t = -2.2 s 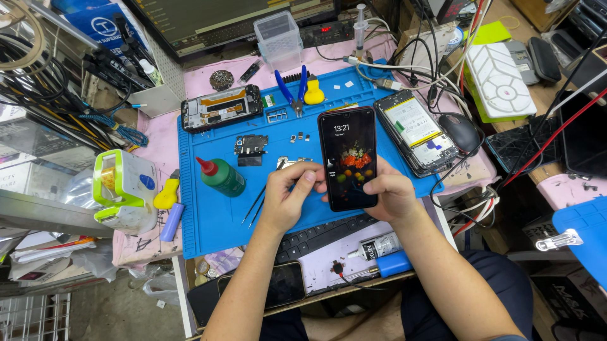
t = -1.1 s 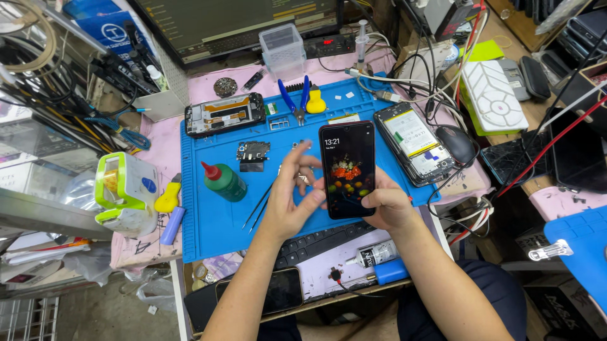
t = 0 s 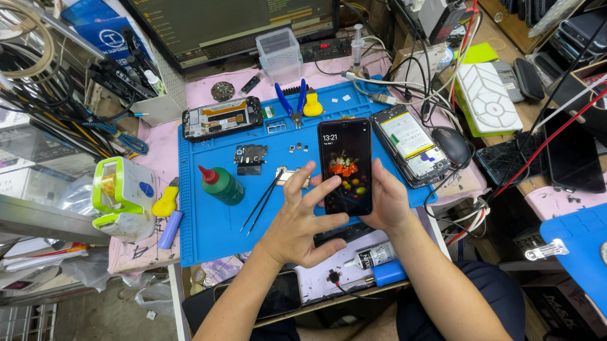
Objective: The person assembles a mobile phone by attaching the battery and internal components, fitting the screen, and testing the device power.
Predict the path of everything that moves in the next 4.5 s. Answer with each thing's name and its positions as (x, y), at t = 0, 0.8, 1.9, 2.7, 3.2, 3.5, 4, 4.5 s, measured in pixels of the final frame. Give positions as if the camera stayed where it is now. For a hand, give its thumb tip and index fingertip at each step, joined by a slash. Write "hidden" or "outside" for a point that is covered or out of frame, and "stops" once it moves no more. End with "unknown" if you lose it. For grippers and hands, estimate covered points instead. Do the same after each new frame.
left hand: (345, 244)/(346, 224) (338, 233)/(339, 201) (320, 204)/(312, 159) (320, 204)/(312, 157) (318, 200)/(308, 152) (315, 196)/(305, 150) (318, 203)/(308, 152) (319, 204)/(308, 154)
right hand: (378, 158)/(336, 157) (380, 160)/(335, 160) (381, 160)/(326, 164) (380, 160)/(328, 164) (375, 155)/(339, 144) (352, 178)/(342, 140) (342, 198)/(341, 146) (337, 196)/(338, 149)

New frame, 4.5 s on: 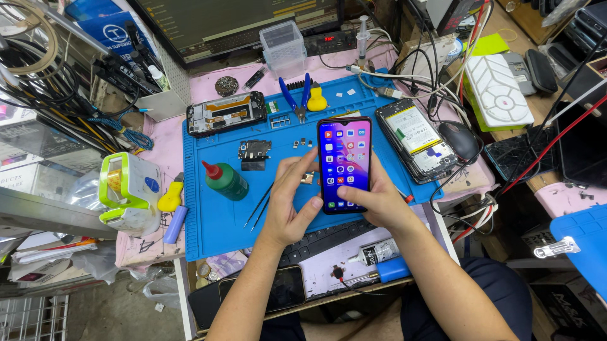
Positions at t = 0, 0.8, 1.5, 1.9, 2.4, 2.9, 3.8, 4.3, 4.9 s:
smartphone with lit screen: (344, 166) (347, 167) (328, 177) (327, 178) (333, 175) (316, 161) (325, 158) (326, 165) (345, 168)
black charging cable with red tips: (339, 276) (339, 276) (339, 276) (336, 283) (391, 266) (439, 179) (392, 208) (375, 219) (382, 219)
left hand: (324, 200)/(314, 148) (321, 193)/(315, 150) (305, 173)/(314, 185) (305, 174)/(316, 181) (309, 171)/(316, 183) (290, 151)/(305, 147) (354, 196)/(281, 138) (329, 200)/(287, 137) (328, 183)/(321, 137)
right hand: (342, 191)/(344, 145) (369, 174)/(345, 145) (370, 167)/(356, 148) (340, 298)/(343, 287) (398, 280)/(389, 250) (439, 190)/(442, 165) (396, 220)/(390, 198) (380, 229)/(383, 210) (386, 230)/(383, 204)

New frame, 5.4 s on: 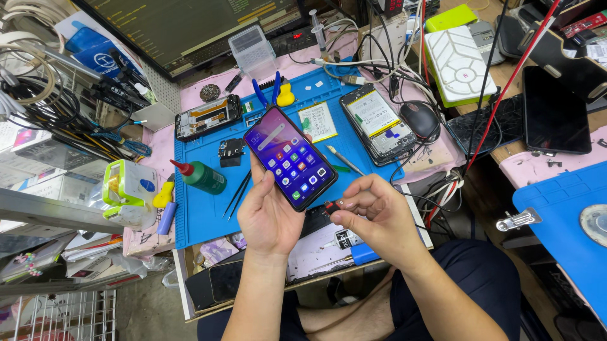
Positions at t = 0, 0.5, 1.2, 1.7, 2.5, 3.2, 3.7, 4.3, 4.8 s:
smartphone with lit screen: (290, 158) (296, 158) (299, 154) (307, 146) (360, 162) (365, 160) (418, 130) (421, 100) (490, 59)
black charging cable with red tips: (333, 208) (353, 201) (351, 199) (356, 192) (376, 219) (381, 219) (423, 196) (444, 155) (487, 115)
left hand: (268, 173)/(263, 132) (273, 176)/(267, 140) (269, 176)/(297, 149) (285, 169)/(310, 146) (329, 169)/(354, 152) (315, 166)/(311, 144) (298, 172)/(292, 149) stops
right hand: (337, 217)/(346, 194) (353, 204)/(356, 194) (354, 193)/(360, 189) (361, 186)/(367, 178) (401, 165)/(366, 158) (403, 164)/(369, 157) (456, 135)/(427, 126) (450, 92)/(434, 92) (525, 50)/(503, 51)

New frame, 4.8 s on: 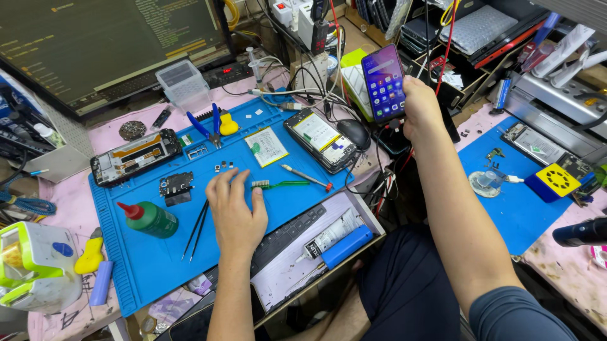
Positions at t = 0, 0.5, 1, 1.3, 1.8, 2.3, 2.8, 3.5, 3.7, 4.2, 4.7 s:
smartphone with lit screen: (385, 84) (373, 85) (370, 80) (367, 86) (379, 86) stops
black charging cable with red tips: (393, 124) (381, 121) (385, 119) (388, 118) (394, 115) stops
green bottle with red nozzle: (152, 220) (152, 220) (152, 220) (152, 220) (152, 220) (72, 218) (67, 216) (117, 207) stops
phone frame with orange flex cables: (136, 157) (136, 157) (136, 157) (136, 157) (136, 157) (136, 157) (136, 157) (136, 157) (152, 156) (147, 153) (179, 174)
left hand: (258, 191)/(247, 173) (256, 192)/(247, 175) (255, 193)/(246, 176) (253, 195)/(246, 181) (167, 226)/(106, 235) (91, 217)/(53, 216) (92, 212)/(44, 214) (141, 171)/(138, 133) (137, 181)/(140, 135) (137, 185)/(129, 138) (157, 189)/(177, 149)
right hand: (405, 77)/(392, 78) (391, 70)/(384, 75) (359, 101)/(388, 73) (353, 99)/(374, 77) (327, 281)/(318, 281) (313, 309)/(300, 307) (316, 306)/(302, 304) (314, 317)/(300, 315) (314, 320)/(303, 323) (309, 323)/(299, 325) (313, 310)/(296, 304)

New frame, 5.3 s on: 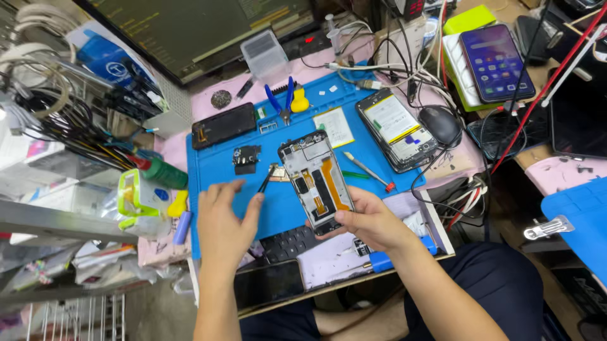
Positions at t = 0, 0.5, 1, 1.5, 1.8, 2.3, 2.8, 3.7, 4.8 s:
phone frame with orange flex cables: (317, 184) (340, 180) (346, 182) (342, 185) (337, 188) (332, 196) (330, 197) (324, 203) (326, 247)
black tweezers: (262, 188) (238, 194) (216, 218) stops
phone motherboard with copper shield: (279, 173) (279, 173) (299, 163) (266, 160) (277, 161) (308, 166) (314, 167) (312, 177) (314, 216)
left hand: (266, 192)/(246, 171) (241, 194)/(231, 187) (304, 171)/(296, 153) (249, 160)/(253, 142) (260, 169)/(262, 147) (285, 170)/(286, 155) (295, 175)/(292, 156) (299, 185)/(288, 161) (301, 222)/(303, 204)
right hand: (338, 210)/(319, 186) (346, 203)/(335, 181) (351, 204)/(344, 182) (347, 206)/(339, 186) (340, 211)/(333, 190) (339, 217)/(331, 192) (336, 222)/(329, 198) (333, 225)/(325, 203) (326, 244)/(315, 228)

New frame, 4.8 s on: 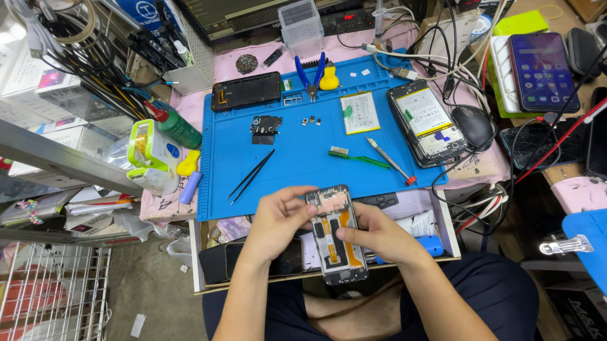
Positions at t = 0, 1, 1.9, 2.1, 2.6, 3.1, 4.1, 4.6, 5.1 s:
phone frame with orange flex cables: (337, 235) (343, 237) (345, 235) (344, 236) (348, 237) (347, 239) (343, 239) (351, 248) (350, 252)
phone motherboard with copper shield: (329, 202) (336, 206) (341, 205) (341, 206) (342, 205) (340, 207) (329, 206) (342, 221) (347, 230)
left hand: (315, 207)/(319, 189) (323, 216)/(323, 195) (336, 215)/(330, 190) (333, 216)/(328, 192) (329, 221)/(329, 192) (327, 221)/(328, 191) (316, 220)/(316, 194) (329, 236)/(330, 206) (331, 242)/(334, 211)
right hand: (339, 232)/(327, 215) (352, 215)/(337, 206) (353, 217)/(340, 207) (350, 218)/(338, 209) (353, 217)/(343, 207) (361, 223)/(344, 206) (361, 221)/(348, 206) (367, 214)/(354, 209) (371, 226)/(361, 220)

